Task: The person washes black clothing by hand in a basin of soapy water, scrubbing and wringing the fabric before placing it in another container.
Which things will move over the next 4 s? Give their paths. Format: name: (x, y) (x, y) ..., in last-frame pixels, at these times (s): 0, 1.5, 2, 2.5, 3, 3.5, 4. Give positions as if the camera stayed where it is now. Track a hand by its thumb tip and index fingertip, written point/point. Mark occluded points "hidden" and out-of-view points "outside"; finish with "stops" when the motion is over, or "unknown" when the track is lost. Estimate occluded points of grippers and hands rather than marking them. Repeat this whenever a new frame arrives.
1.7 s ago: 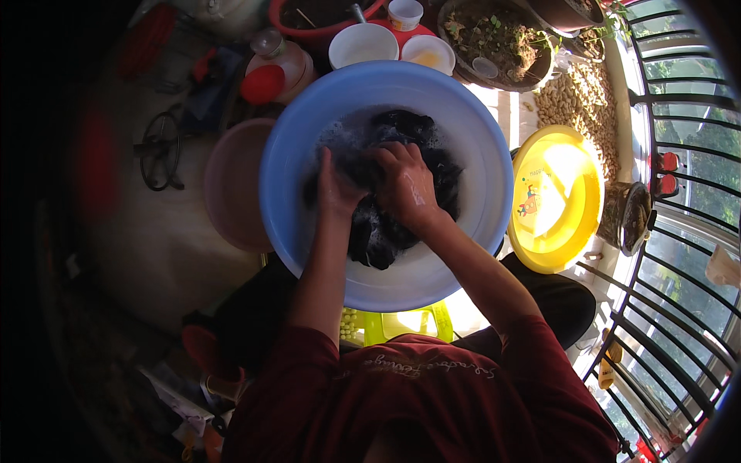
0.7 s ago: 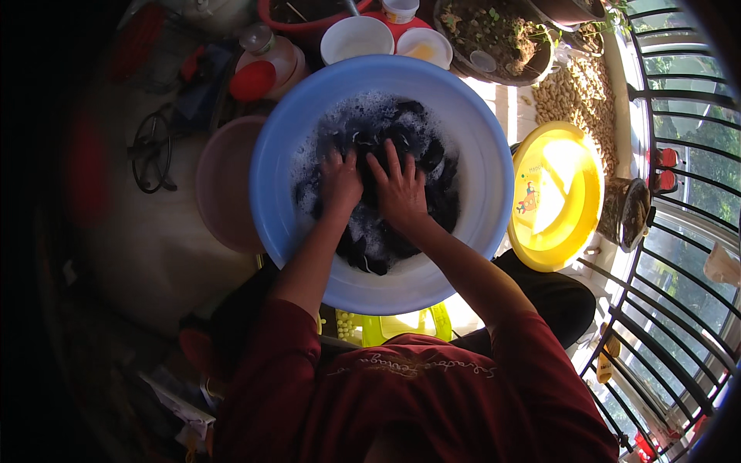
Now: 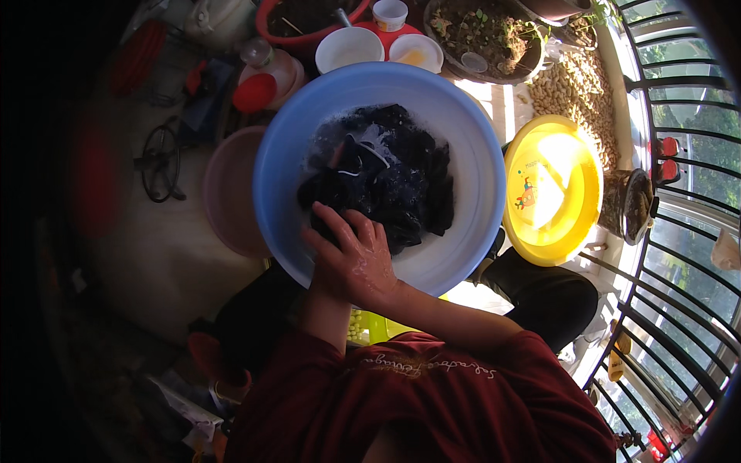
black garment with white drawstring: (353, 197) (374, 183) (369, 189) (379, 198) (386, 170) (372, 202) (359, 198)
left hand: (334, 192)/(361, 178) (363, 182)/(375, 165) (354, 179)/(392, 152) (375, 223)/(380, 162) (383, 208)/(372, 175) (402, 203)/(395, 96) (375, 172)/(366, 128)
right hand: (330, 261)/(309, 229) (383, 130)/(392, 116) (384, 210)/(365, 128) (394, 207)/(377, 176) (393, 180)/(389, 156) (360, 184)/(311, 120) (356, 201)/(322, 178)

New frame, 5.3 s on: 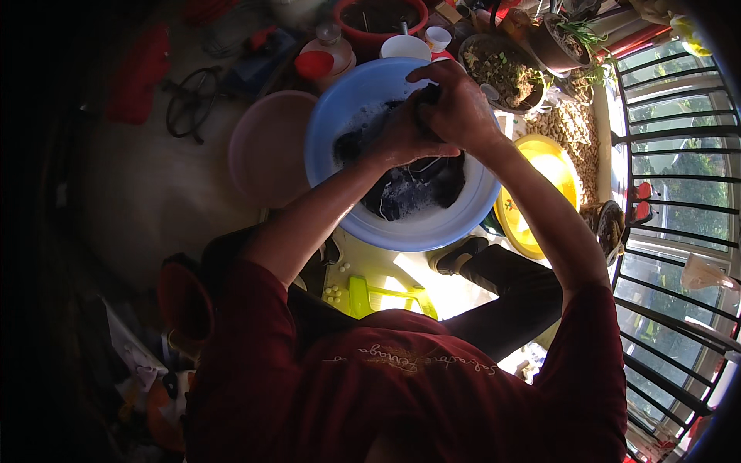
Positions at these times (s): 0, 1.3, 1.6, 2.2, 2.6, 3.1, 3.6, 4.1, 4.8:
black garment with white drawstring: (424, 127) (405, 174) (405, 163) (457, 109) (412, 135) (405, 169) (408, 156) (457, 104) (405, 161)
left hand: (453, 158)/(439, 97) (405, 194)/(403, 165) (409, 181)/(401, 149) (489, 106)/(482, 50) (433, 146)/(420, 109) (406, 196)/(405, 144) (411, 183)/(411, 138) (495, 124)/(475, 47) (404, 195)/(405, 140)
right hand: (425, 108)/(413, 81) (402, 176)/(407, 157) (409, 166)/(412, 156) (458, 34)/outside (412, 113)/(409, 85) (412, 169)/(411, 145) (415, 150)/(415, 136) (456, 37)/(453, 6) (411, 170)/(408, 142)

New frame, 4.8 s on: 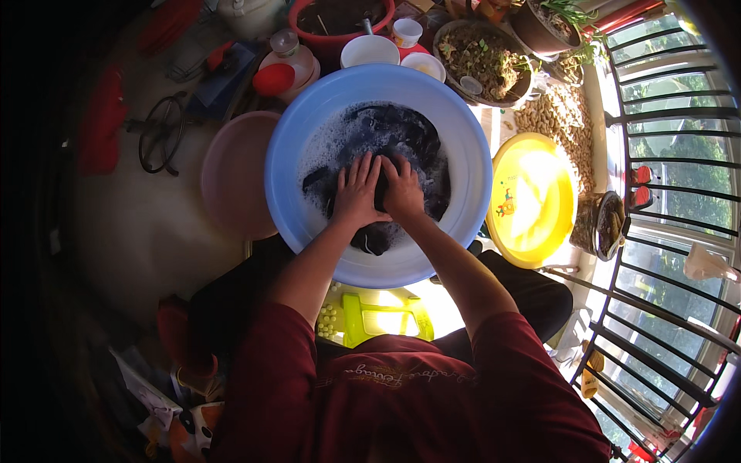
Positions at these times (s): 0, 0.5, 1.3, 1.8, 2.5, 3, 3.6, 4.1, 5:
black garment with white drawstring: (382, 179) (379, 184) (393, 175) (374, 169) (359, 155) (386, 150) (365, 152) (383, 151) (369, 161)
left hand: (385, 215)/(378, 156) (383, 183)/(383, 156) (346, 149)/(417, 187) (322, 149)/(386, 112) (376, 128)/(383, 128) (390, 142)/(406, 148) (382, 119)/(384, 120) (386, 133)/(397, 143) (381, 133)/(388, 141)
right hand: (389, 188)/(383, 158) (393, 166)/(394, 153) (438, 135)/(409, 136) (427, 217)/(409, 209) (412, 215)/(432, 173) (405, 228)/(396, 224) (402, 196)/(435, 158) (387, 227)/(385, 223) (393, 193)/(417, 165)

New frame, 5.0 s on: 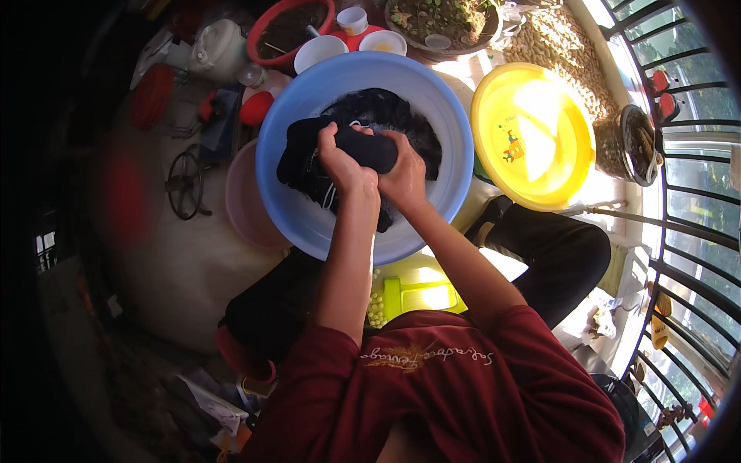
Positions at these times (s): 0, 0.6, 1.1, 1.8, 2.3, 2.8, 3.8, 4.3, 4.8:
black garment with white drawstring: (336, 148) (340, 137) (334, 144) (348, 155) (368, 174) (372, 206) (374, 220) stops
left hand: (332, 121)/(346, 125) (340, 116)/(349, 126) (323, 116)/(330, 118) (341, 120)/(354, 130) (334, 165)/(400, 168) (361, 154)/(362, 143) (383, 190)/(384, 167) (383, 168)/(392, 156) (404, 179)/(417, 165)
right hand: (372, 170)/(386, 136) (362, 194)/(363, 179) (392, 154)/(383, 117) (368, 183)/(364, 200) (383, 107)/(355, 124) (360, 157)/(372, 136) (367, 172)/(366, 166) (369, 158)/(373, 153) (368, 147)/(355, 156)

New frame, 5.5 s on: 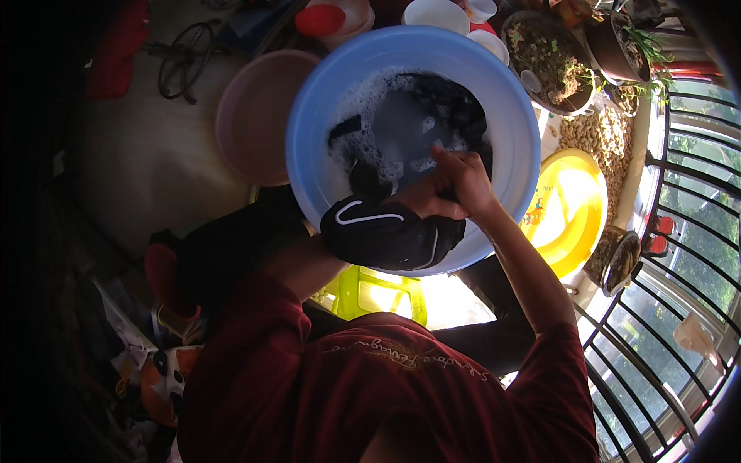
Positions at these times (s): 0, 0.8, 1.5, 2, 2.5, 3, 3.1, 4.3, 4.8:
black garment with white drawstring: (399, 235) (412, 202) (436, 174) (440, 180) (415, 157) (453, 141) (454, 158) (449, 189) (454, 197)
left hand: (460, 217)/(468, 191) (441, 201)/(441, 191) (424, 147)/(424, 113) (455, 179)/(466, 136) (401, 95)/(420, 83) (385, 71)/(403, 69) (408, 103)/(421, 75) (436, 191)/(455, 164) (445, 187)/(462, 173)
right hand: (441, 150)/(432, 171) (424, 250)/(382, 191) (512, 175)/(526, 175) (472, 148)/(473, 145) (455, 263)/(444, 250) (502, 197)/(534, 187) (539, 163)/(535, 158) (463, 126)/(465, 129) (509, 114)/(466, 113)

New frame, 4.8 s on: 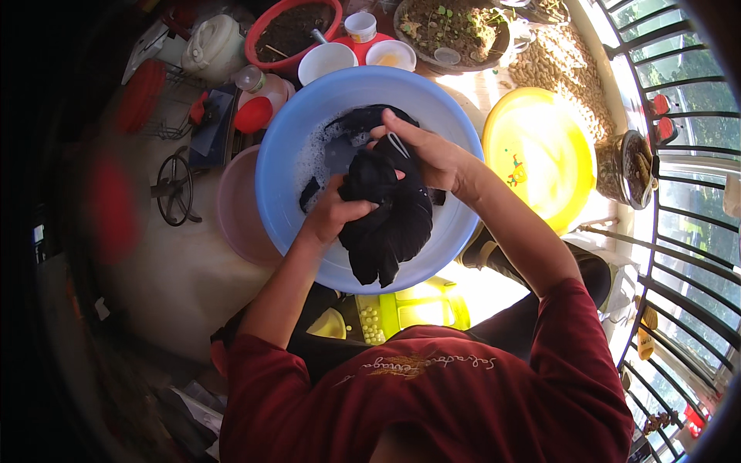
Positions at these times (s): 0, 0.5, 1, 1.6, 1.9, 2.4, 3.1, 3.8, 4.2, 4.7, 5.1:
black garment with white drawstring: (388, 208) (399, 209) (349, 208) (408, 212) (398, 198) (371, 168) (398, 156) (389, 167) (390, 156) (391, 212) (418, 197)
left hand: (370, 206)/(386, 185) (360, 198)/(392, 172) (310, 164)/(314, 163) (414, 276)/(403, 249) (424, 266)/(427, 262) (348, 160)/(351, 144) (404, 242)/(419, 227) (446, 261)/(459, 227) (416, 200)/(390, 159) (396, 254)/(447, 212) (398, 317)/(424, 243)
right hand: (389, 114)/(367, 134) (460, 152)/(408, 125) (368, 284)/(368, 273) (404, 127)/(409, 129) (373, 130)/(384, 131) (392, 80)/(390, 94) (394, 157)/(370, 158) (392, 185)/(378, 176) (372, 150)/(381, 143) (413, 139)/(317, 150) (434, 230)/(366, 168)

